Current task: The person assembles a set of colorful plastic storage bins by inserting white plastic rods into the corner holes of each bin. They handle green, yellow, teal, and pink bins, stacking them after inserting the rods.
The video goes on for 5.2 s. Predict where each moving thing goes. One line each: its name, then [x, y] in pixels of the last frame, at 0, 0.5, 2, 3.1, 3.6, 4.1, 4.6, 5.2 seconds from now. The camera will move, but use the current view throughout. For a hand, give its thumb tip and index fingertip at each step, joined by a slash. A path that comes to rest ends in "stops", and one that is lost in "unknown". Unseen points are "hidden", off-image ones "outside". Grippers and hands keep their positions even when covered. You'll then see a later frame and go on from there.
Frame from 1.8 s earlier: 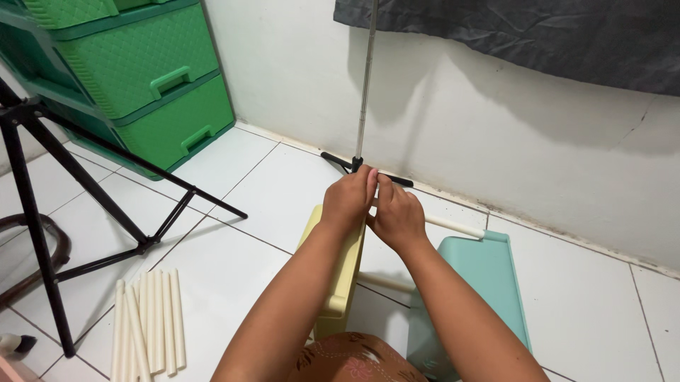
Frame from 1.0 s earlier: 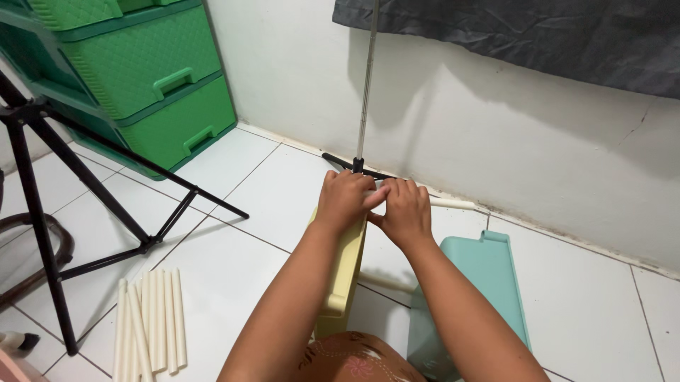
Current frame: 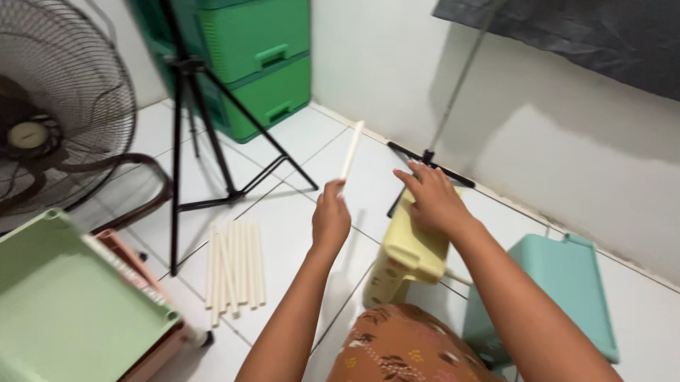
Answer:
yellow plastic bin: [409, 249] [411, 245] [397, 247] [454, 232] [470, 237] [492, 279] stops
teal plastic bin: [544, 302] [544, 302] [534, 327] [581, 260] [596, 295] [612, 319] [617, 323] [615, 328]
white plastic rod: [350, 161] [258, 258] hidden hidden hidden hidden hidden hidden
white plastic rod: [457, 277] hidden hidden [526, 190] [550, 256] [559, 298] [552, 299] [545, 305]
white plastic rod: hidden hidden hidden [558, 175] [584, 207] [596, 239] stops
left hand: [342, 195]/[341, 180] [265, 283]/[252, 267] [454, 215]/[453, 207] [443, 285]/[443, 262] [454, 291]/[450, 289] [509, 315]/[493, 315] [604, 340]/[599, 314] [614, 354]/[609, 341]
right hand: [418, 207]/[397, 173] [295, 272]/[268, 239] [577, 254]/[573, 270] [566, 333]/[579, 320] [551, 338]/[607, 335] [577, 332]/outside [591, 336]/[634, 330] [596, 342]/[620, 338]

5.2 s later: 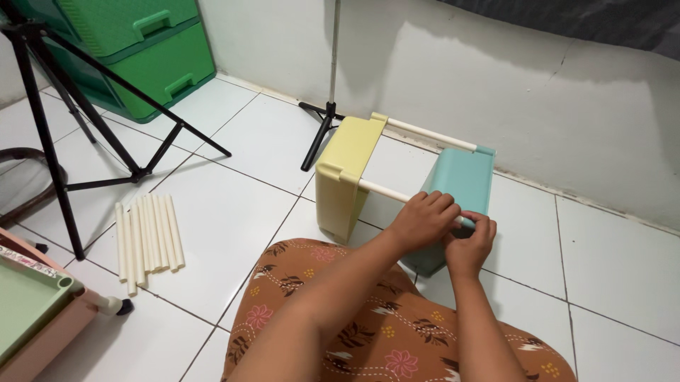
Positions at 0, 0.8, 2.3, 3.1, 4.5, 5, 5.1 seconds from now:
teal plastic bin: [455, 204] [446, 207] [444, 213] [459, 209] stops
white plastic rod: [412, 202] [407, 204] [418, 208] stops
left hand: [456, 224]/[451, 214] [445, 225]/[417, 209] [373, 159]/[372, 150] [371, 164]/[374, 151] stops
right hand: [452, 222]/[465, 214] [449, 225]/[460, 218] [449, 223]/[458, 213] [361, 206]/[369, 192] [360, 206]/[366, 199] stops

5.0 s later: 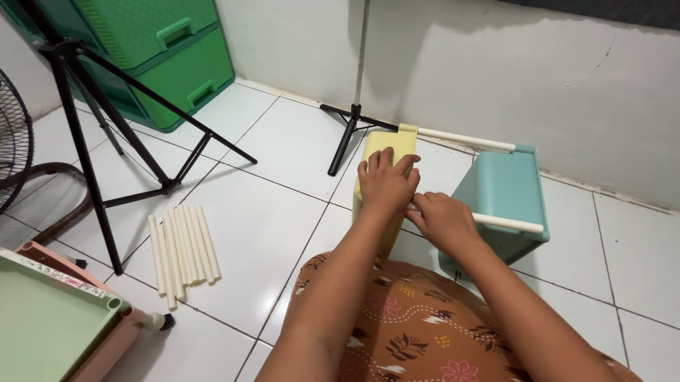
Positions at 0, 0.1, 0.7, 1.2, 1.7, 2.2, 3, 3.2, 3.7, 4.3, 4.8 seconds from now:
yellow plastic bin: [386, 180] [386, 182] [387, 184] [390, 181] [385, 186] [385, 186] [385, 186] [385, 186] [391, 188] [374, 185] [328, 192]
teal plastic bin: [497, 210] [497, 210] [497, 210] [497, 210] [497, 210] [497, 210] [497, 210] [497, 210] [497, 210] [478, 204] [434, 195]
white plastic rod: [476, 218] [475, 218] [480, 214] [434, 165] [301, 160] [169, 219] [215, 227] [298, 196] stops
white plastic rod: [466, 139] [466, 139] [466, 139] [466, 139] [466, 139] [466, 139] [466, 139] [466, 139] [466, 139] [453, 136] [399, 134]
left hand: [414, 172]/[416, 158] [414, 172]/[415, 158] [415, 172]/[416, 158] [402, 157]/[412, 165] [303, 194]/[310, 176] [213, 248]/[206, 230] [237, 241]/[226, 224] [271, 218]/[269, 207] [381, 181]/[381, 166] [395, 197]/[405, 173] [353, 207]/[354, 169]
right hand: [406, 215]/[414, 206] [407, 215]/[415, 207] [406, 217]/[420, 211] [395, 213]/[402, 206] [307, 220]/[299, 174] [233, 255]/[212, 218] [261, 238]/[242, 198] [282, 224]/[267, 191] [392, 186]/[390, 151] [483, 200]/[520, 180] [436, 187]/[473, 162]

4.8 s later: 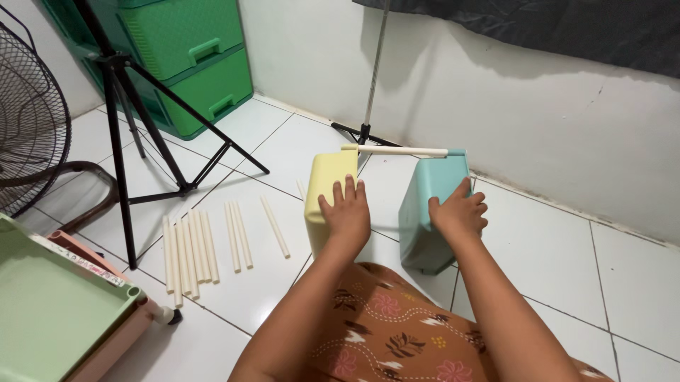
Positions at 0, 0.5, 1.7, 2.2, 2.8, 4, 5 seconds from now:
yellow plastic bin: [331, 199] [332, 193] [331, 177] [331, 177] [331, 177] [338, 185] [360, 199]
teal plastic bin: [433, 212] [431, 210] [433, 213] [429, 210] [424, 205] [453, 207] [453, 207]
white plastic rod: [402, 151] [400, 145] [399, 147] [392, 145] [384, 146] [410, 141] [439, 166]
left hand: [354, 217]/[358, 181] [379, 182]/[381, 167] [446, 150]/[439, 150] [448, 153]/[427, 154] [430, 154]/[421, 144] [425, 151]/[430, 138] [389, 152]/[382, 153]
right hand: [434, 203]/[470, 181] [439, 164]/[452, 139] [440, 165]/[454, 149] [443, 165]/[458, 150] [424, 163]/[453, 149] [406, 208]/[443, 180] [393, 161]/[392, 152]

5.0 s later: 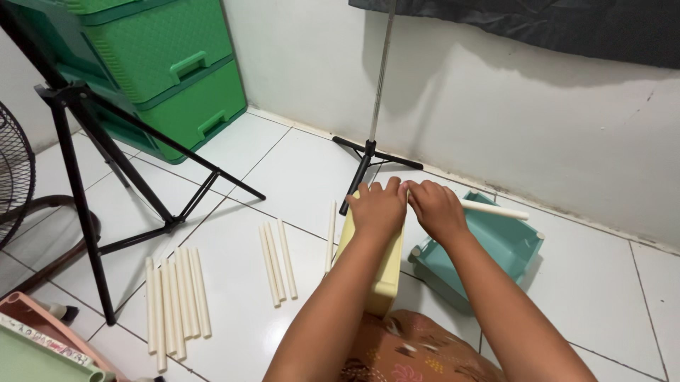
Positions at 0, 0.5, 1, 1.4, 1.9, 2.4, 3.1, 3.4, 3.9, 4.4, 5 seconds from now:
yellow plastic bin: [372, 253] [369, 252] [383, 254] [396, 252] [396, 252] [392, 254] [385, 252] [384, 251] [383, 257] [380, 255] [386, 256]
white plastic rod: [287, 259] [287, 259] [287, 259] [287, 259] [287, 259] [287, 259] [276, 254] [261, 261] [257, 267] [219, 281] hidden
white plastic rod: [330, 238] [330, 238] [330, 238] [330, 238] [330, 238] [330, 238] [330, 238] [330, 238] [198, 291] [131, 320] hidden
white plastic rod: [467, 205] [487, 200] [427, 153] [363, 167] [331, 170] [308, 220] [285, 248] [272, 255] [269, 264] [233, 274] hidden
white plastic rod: [276, 262] [276, 262] [276, 262] [276, 262] [276, 262] [276, 262] [271, 259] [255, 266] [252, 270] [212, 284] hidden
white plastic rod: [269, 266] [269, 266] [269, 266] [269, 266] [269, 266] [269, 266] [267, 265] [249, 271] [251, 271] [213, 285] hidden
left hand: [403, 187]/[395, 185] [398, 185]/[391, 183] [376, 162]/[395, 178] [360, 158]/[393, 171] [340, 165]/[353, 164] [309, 240]/[296, 228] [301, 267]/[289, 249] [294, 275]/[294, 259] [281, 280]/[280, 272] [253, 293]/[250, 286] [245, 297]/[243, 295]
right hand: [409, 196]/[408, 186] [412, 198]/[422, 190] [391, 187]/[378, 176] [369, 198]/[363, 186] [374, 198]/[374, 184] [369, 217]/[368, 209] [361, 218]/[358, 213] [359, 217]/[357, 211] [360, 219]/[359, 214] [360, 218]/[357, 213] [394, 207]/[409, 186]

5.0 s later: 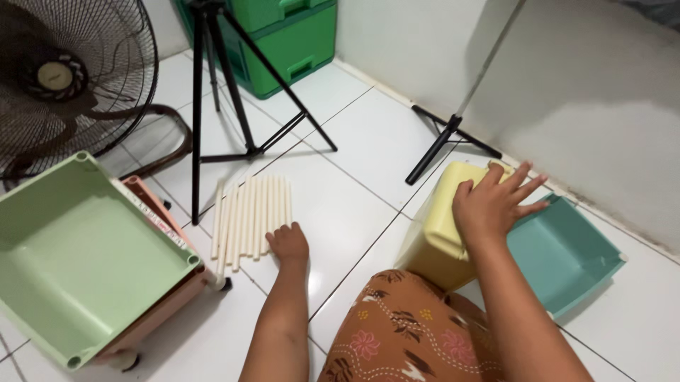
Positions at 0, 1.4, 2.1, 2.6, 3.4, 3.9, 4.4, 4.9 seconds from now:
yellow plastic bin: [452, 228] [605, 225] [581, 237] [589, 238] [593, 239] [576, 230] [564, 231] [563, 245]
left hand: [296, 234]/[294, 232] [503, 245]/[491, 223] [512, 256]/[486, 245] [513, 263]/[492, 242] [500, 259]/[490, 248] [491, 254]/[483, 242] [489, 248]/[482, 238] [492, 240]/[482, 256]
right hand: [471, 184]/[493, 167] [557, 298]/[543, 278] [536, 293]/[525, 269] [537, 297]/[526, 273] [536, 299]/[525, 275] [602, 296]/[630, 306] [609, 295]/[593, 293] [615, 293]/[600, 294]

